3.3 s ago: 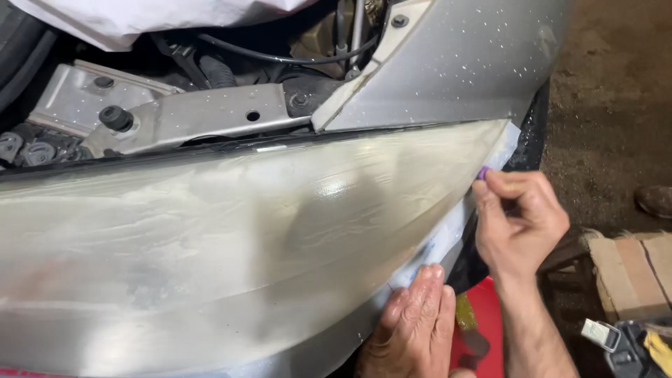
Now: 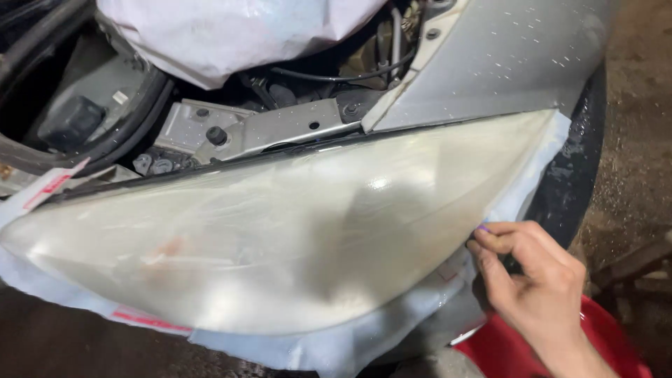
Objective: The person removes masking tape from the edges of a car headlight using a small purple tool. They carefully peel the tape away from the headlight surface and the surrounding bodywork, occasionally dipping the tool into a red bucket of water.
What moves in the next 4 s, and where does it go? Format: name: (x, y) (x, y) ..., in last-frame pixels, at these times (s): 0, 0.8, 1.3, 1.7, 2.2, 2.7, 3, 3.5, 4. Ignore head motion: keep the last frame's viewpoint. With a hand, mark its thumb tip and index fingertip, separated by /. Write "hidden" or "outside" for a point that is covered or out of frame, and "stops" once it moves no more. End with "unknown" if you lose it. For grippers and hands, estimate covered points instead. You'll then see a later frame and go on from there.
small purple sanding block: (482, 229) (494, 241) (495, 242) (484, 247) (484, 252) (490, 244) (514, 212) (531, 182) (549, 130)
right hand: (477, 242)/(481, 245) (492, 243)/(500, 239) (491, 247)/(499, 243) (479, 250)/(493, 252) (485, 257)/(488, 257) (495, 244)/(495, 247) (514, 215)/(519, 212) (530, 177)/(542, 177) (551, 130)/(559, 130)

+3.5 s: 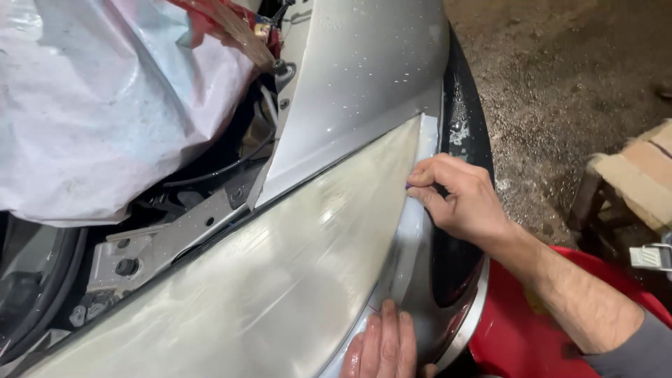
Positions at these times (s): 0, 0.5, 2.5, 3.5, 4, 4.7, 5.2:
small purple sanding block: (410, 187) (411, 135) (389, 158) (404, 156) (387, 211) (347, 244) (352, 271)
left hand: (434, 366)/(406, 311) (424, 364)/(401, 315) (408, 333)/(411, 308) (436, 370)/(405, 315) (439, 367)/(407, 314) (451, 367)/(412, 313) (448, 358)/(417, 329)
right hand: (408, 183)/(416, 180) (413, 134)/(417, 132) (386, 165)/(389, 165) (405, 154)/(407, 150) (397, 218)/(389, 216) (357, 255)/(353, 260) (372, 263)/(368, 271)

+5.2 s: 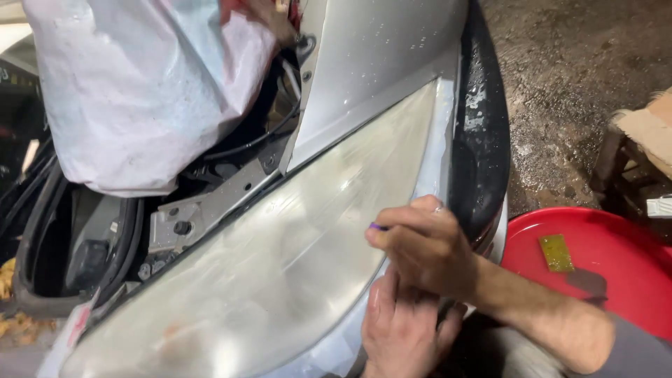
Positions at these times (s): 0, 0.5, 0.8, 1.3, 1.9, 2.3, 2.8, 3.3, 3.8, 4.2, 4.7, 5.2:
small purple sanding block: (375, 226) (445, 187) (590, 353) outside outside outside outside hidden hidden hidden outside outside
small dark sandpaper scrap: hidden hidden (554, 309) (630, 344) outside outside (671, 302) (671, 302) (671, 302) (671, 302) hidden hidden
left hand: (461, 302)/(433, 278) (467, 338)/(453, 316) (591, 369)/(575, 325) outside outside (614, 283)/(617, 296) outside outside outside outside outside outside
right hand: (392, 217)/(389, 225) (438, 188)/(437, 173) (576, 312)/(545, 293) outside outside outside outside outside outside outside outside outside

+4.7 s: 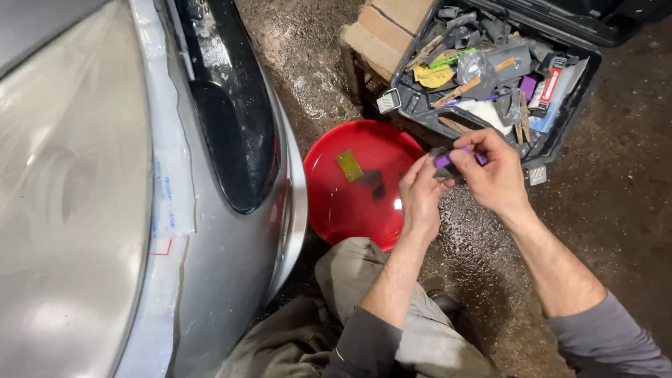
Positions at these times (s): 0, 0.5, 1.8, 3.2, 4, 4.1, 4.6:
small purple sanding block: (481, 159) (479, 186) (535, 153) stops
purple sanding block: (449, 159) (441, 174) (424, 171) (444, 192) (434, 191) (433, 192) hidden
larger dark gray sandpaper piece: (445, 170) (434, 186) (424, 181) (436, 206) (424, 194) (423, 195) hidden
left hand: (432, 161)/(441, 152) (424, 184)/(434, 157) (430, 184)/(419, 161) (433, 200)/(429, 188) (435, 203)/(430, 189) (434, 203)/(430, 188) (374, 177)/(372, 174)
right hand: (450, 152)/(459, 144) (440, 179)/(447, 164) (435, 191)/(436, 173) (443, 214)/(450, 187) (433, 204)/(441, 194) (429, 204)/(437, 194) (398, 200)/(396, 196)

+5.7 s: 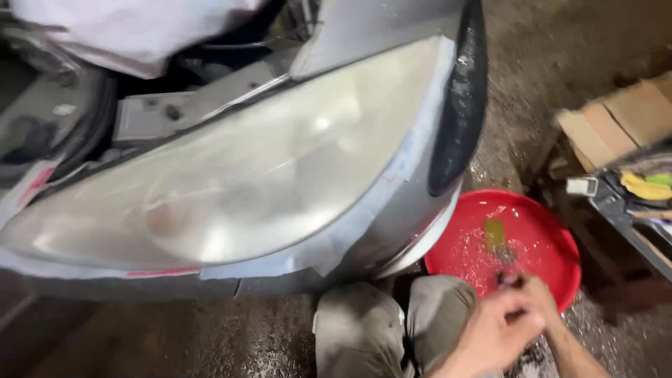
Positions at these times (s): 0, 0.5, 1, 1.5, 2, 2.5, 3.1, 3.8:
purple sanding block: (504, 278) (446, 96) (396, 82) (365, 80) (291, 81) hidden hidden hidden
larger dark gray sandpaper piece: (509, 282) (440, 101) (402, 81) (368, 75) (296, 85) hidden hidden hidden
left hand: (534, 311)/(534, 298) (229, 266)/(206, 191) (224, 214)/(207, 110) (230, 210)/(204, 107) (229, 206)/(182, 97) (131, 154)/(116, 69) (49, 106)/(130, 82) (206, 144)/(213, 110)
right hand: (512, 284)/(511, 279) (443, 117)/(454, 96) (398, 89)/(401, 86) (371, 84)/(368, 74) (298, 89)/(297, 86) (212, 124)/(219, 122) (189, 154)/(193, 151) (246, 124)/(255, 126)

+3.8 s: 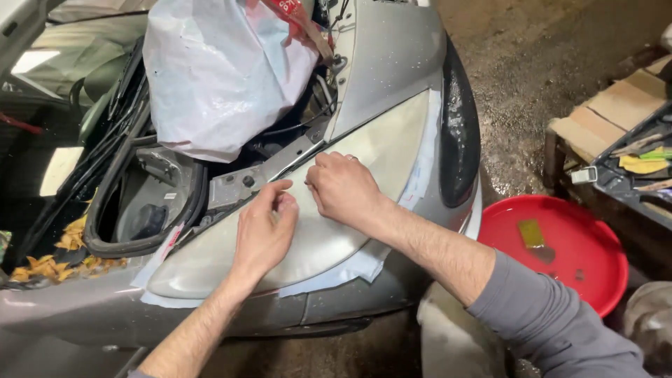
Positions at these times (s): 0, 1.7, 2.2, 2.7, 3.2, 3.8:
purple sanding block: hidden (399, 104) (426, 85) (359, 143) (373, 129) (385, 106)
larger dark gray sandpaper piece: hidden (400, 106) (429, 84) (362, 144) (382, 128) (387, 114)
left hand: (292, 203)/(292, 183) (394, 108)/(394, 107) (416, 95)/(417, 94) (357, 144)/(357, 145) (385, 132)/(373, 135) (381, 89)/(388, 107)

